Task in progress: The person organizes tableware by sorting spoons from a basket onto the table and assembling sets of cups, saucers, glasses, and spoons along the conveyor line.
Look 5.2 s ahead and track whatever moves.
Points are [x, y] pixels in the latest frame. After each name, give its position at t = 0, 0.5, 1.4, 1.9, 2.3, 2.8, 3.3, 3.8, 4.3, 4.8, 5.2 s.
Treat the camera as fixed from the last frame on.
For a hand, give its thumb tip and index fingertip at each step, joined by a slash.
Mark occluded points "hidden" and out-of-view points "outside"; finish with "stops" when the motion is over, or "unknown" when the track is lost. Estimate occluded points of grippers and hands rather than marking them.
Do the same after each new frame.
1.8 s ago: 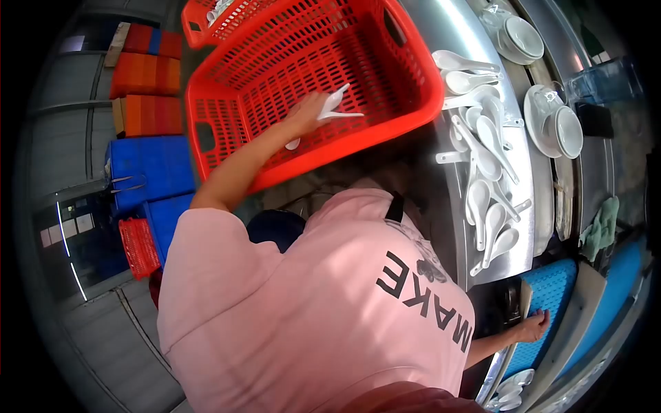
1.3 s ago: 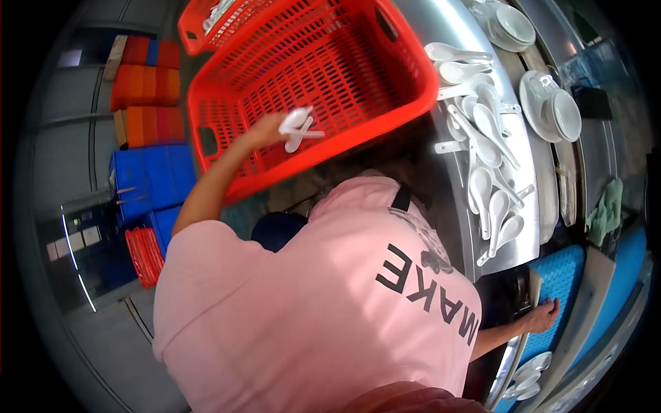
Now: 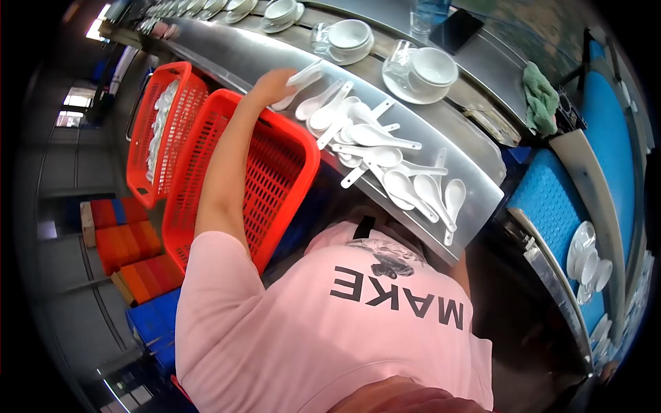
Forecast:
empty red plastic basket: [253, 186] [244, 181] [235, 201] [255, 199] [238, 251] [215, 319] hidden hidden hidden hidden hidden
red basket of white spoons: [163, 132] [163, 132] [163, 132] [163, 132] [163, 132] [163, 132] [157, 136] [168, 129] [178, 154] [226, 191] [244, 214]
small bunch of white spoons: [301, 80] [287, 85] stops
white cup and saucer set: [584, 253] [584, 253] [570, 220] [539, 168] [514, 135] [499, 142] stops
white cup and saucer set: [593, 279] [593, 279] [593, 279] [593, 279] [593, 279] [552, 241] [571, 233] [572, 226] [576, 234] [581, 243] [579, 249]
left hand: [295, 90]/[294, 77] [252, 110]/[246, 93] [194, 266]/[195, 265] [191, 263]/[193, 257] [209, 324]/[212, 323] [226, 324]/[227, 321] [160, 132]/[154, 126] [169, 130]/[167, 126] [185, 187]/[178, 174] [252, 211]/[240, 191] [263, 192]/[248, 162]
right hand: [439, 215]/[444, 202] [445, 206]/[453, 193] [573, 238]/[581, 239] [552, 192]/[559, 178] [545, 153]/[542, 150] [543, 190]/[567, 184] [557, 222]/[576, 215] [554, 220]/[580, 213] [563, 225]/[583, 217] [574, 225]/[589, 226] [569, 229]/[586, 234]

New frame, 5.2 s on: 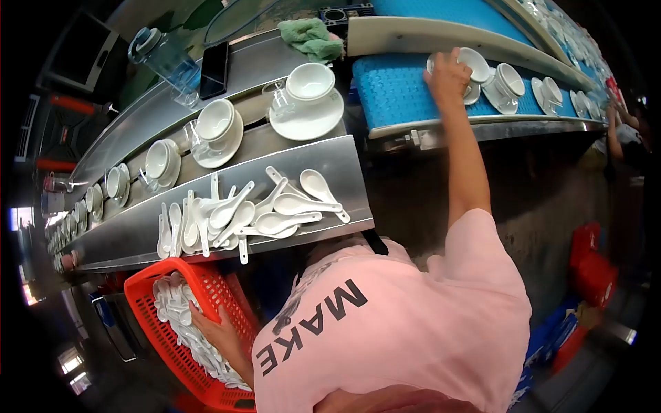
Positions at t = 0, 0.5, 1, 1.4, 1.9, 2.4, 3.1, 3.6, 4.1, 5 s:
red basket of white spoons: [196, 332] [194, 326] [192, 322] [189, 320] [187, 317] [202, 334] [176, 318] stops
white cup and saucer set: [307, 101] [307, 101] [307, 101] [307, 101] [307, 101] [307, 101] [307, 101] [307, 101] [307, 101] [246, 130]
white cup and saucer set: [447, 72] [465, 78] [479, 74] [492, 76] [499, 81] [499, 81] [499, 81] [499, 81] [499, 81] [395, 84]
white cup and saucer set: [503, 87] [503, 87] [503, 87] [503, 87] [503, 87] [503, 87] [503, 87] [530, 84] [525, 73] [480, 58]
left hand: [217, 308]/[190, 301] [214, 298]/[198, 294] [212, 298]/[198, 296] [213, 300]/[199, 297] [213, 297]/[199, 295] [209, 295]/[198, 296] [334, 154]/[331, 138] [315, 151]/[315, 130] [294, 140]/[287, 132] [235, 148]/[232, 145]
right hand: [427, 72]/[443, 56] [447, 72]/[465, 65] [460, 68]/[474, 61] [473, 70]/[484, 64] [484, 102]/[486, 94] [340, 182]/[332, 173] [507, 115]/[506, 115] [524, 104]/[524, 104] [518, 89]/[524, 94] [419, 67]/[400, 55]

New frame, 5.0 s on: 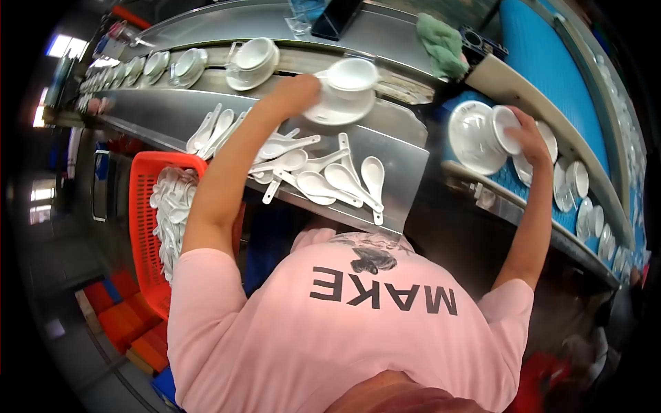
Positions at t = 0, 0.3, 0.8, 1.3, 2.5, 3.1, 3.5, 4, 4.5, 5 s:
white cup and saucer set: [341, 91] [308, 77] [128, 59] stops
white cup and saucer set: [483, 135] [432, 106] [135, 50] stops
white cup and saucer set: [540, 150] [540, 150] [540, 150] [500, 142] [369, 84] [181, 49] stops
white cup and saucer set: [570, 185] [570, 185] [570, 185] [570, 185] [570, 185] [481, 111] [463, 106] [366, 79] [199, 58] [199, 58]
white cup and saucer set: [590, 220] [590, 220] [590, 220] [590, 220] [590, 220] [590, 220] [590, 220] [590, 220] [590, 220] [522, 172]
clear drinking glass: [359, 68] [359, 68] [359, 68] [332, 43] hidden hidden hidden hidden hidden hidden
white ceramic soup spoon: hidden hidden hidden hidden [205, 136] [195, 113] [196, 89] hidden hidden hidden
white ceramic soup spoon: hidden hidden hidden hidden hidden [196, 132] [196, 132] [196, 132] [195, 112] [186, 85]
left hand: [316, 96]/[314, 92] [285, 85]/[286, 73] [259, 53]/[261, 42] [327, 55]/[334, 30] [195, 141]/[195, 137] [187, 115]/[188, 115] [190, 91]/[190, 91] [192, 104]/[191, 105] [185, 114]/[189, 112] [180, 90]/[181, 88]
right hand: [510, 134]/[501, 113] [469, 110]/[462, 94] [479, 78]/[481, 74] [519, 134]/[521, 123] [413, 96]/[414, 84] [518, 131]/[523, 123] [516, 139]/[521, 130] [432, 102]/[435, 92] [540, 132]/[549, 121] [525, 168]/[530, 157]

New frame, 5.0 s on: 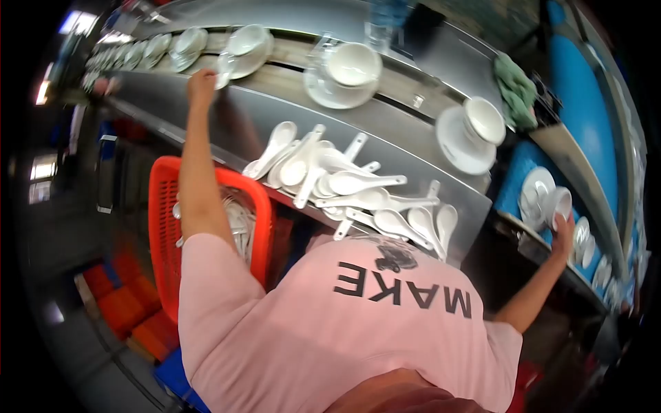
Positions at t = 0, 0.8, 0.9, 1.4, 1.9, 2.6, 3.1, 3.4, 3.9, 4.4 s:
white cup and saucer set: [544, 199] [481, 147] [474, 146] [463, 132] [235, 54] stops
white cup and saucer set: [582, 242] [582, 242] [582, 242] [582, 242] [582, 242] [549, 207] [479, 151] [457, 138] [338, 79] [338, 79]
white cup and saucer set: hidden hidden hidden hidden hidden [592, 256] [592, 256] [592, 256] [592, 256] [578, 244]
clear drinking glass: [421, 95] [421, 95] [421, 95] [421, 95] [308, 56] [268, 56] [268, 56] [268, 56] hidden hidden
white ceramic soup spoon: [275, 146] [247, 123] [238, 105] [241, 58] hidden hidden hidden hidden hidden hidden
white ceramic soup spoon: hidden [269, 161] [269, 161] [269, 161] [269, 161] [257, 118] hidden hidden hidden hidden
white ceramic soup spoon: hidden hidden hidden hidden [282, 168] [282, 168] [282, 168] [286, 135] hidden hidden
white ceramic soup spoon: hidden [300, 157] [300, 157] [300, 157] [300, 157] [300, 157] [300, 157] [300, 157] [300, 157] [308, 142]
left hand: [213, 77]/[214, 74] [241, 120]/[244, 101] [229, 103]/[229, 84] [247, 58]/[240, 57] [302, 61]/[291, 54] [247, 122]/[246, 121] [281, 153]/[280, 147] [278, 135]/[279, 126] [293, 149]/[288, 142] [297, 146]/[296, 140]
right hand: [557, 214]/[561, 203] [502, 152]/[504, 139] [501, 151]/[502, 139] [492, 132]/[488, 134] [571, 180]/[575, 173] [557, 219]/[564, 208] [500, 149]/[499, 131] [490, 122]/[486, 115] [573, 232]/[577, 227] [579, 252]/[579, 250]

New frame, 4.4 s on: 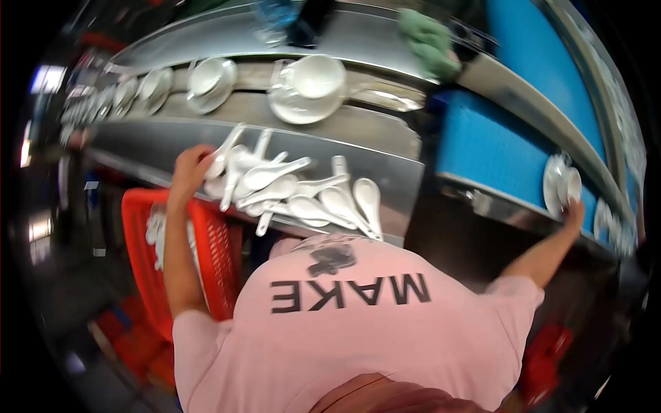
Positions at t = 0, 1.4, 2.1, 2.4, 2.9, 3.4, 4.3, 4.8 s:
red basket of white spoons: [181, 258] [181, 258] [181, 258] [181, 258] [181, 258] [181, 258] [181, 258] [183, 276]
white cup and saucer set: [562, 186] [256, 83] stops
white cup and saucer set: hidden [591, 213] [591, 213] [591, 213] [591, 213] [591, 213] [591, 213] [554, 170]
left hand: [210, 158]/[212, 154] [236, 129]/[238, 122] [265, 114]/[269, 104] [275, 298]/[305, 308] [419, 373]/[448, 378] [426, 392]/[451, 390] [315, 399]/[329, 402] [187, 201]/[176, 193]
right hand: [570, 197]/[570, 195] [383, 108]/[378, 96] [390, 210]/[393, 205] [384, 195]/[386, 191] [482, 232]/[482, 227] [518, 189]/[519, 184] [520, 186]/[522, 180] [570, 186]/[573, 185]

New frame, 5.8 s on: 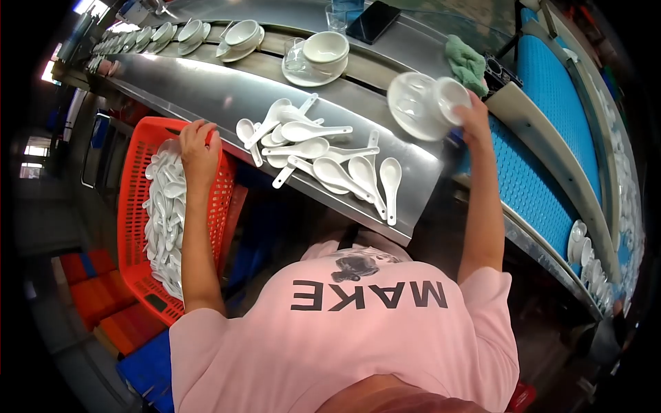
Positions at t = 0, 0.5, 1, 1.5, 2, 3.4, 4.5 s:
red basket of white spoons: [174, 217] [173, 219] [173, 215] [177, 215] [175, 202] stops
white cup and saucer set: [428, 104] [385, 82] stops
white ceramic soup spoon: [390, 184] [390, 184] [420, 113] hidden hidden hidden hidden
left hand: [215, 133]/[214, 125] [214, 133]/[212, 124] [214, 132]/[213, 126] [219, 131]/[218, 125] [200, 152]/[185, 137] [174, 182]/[164, 170] [171, 184]/[167, 172]
right hand: [456, 110]/[456, 90] [408, 139]/[411, 123] [435, 116]/[427, 103] [429, 126]/[416, 109] [478, 165]/[473, 154] [394, 203]/[396, 186] [554, 199]/[565, 189]

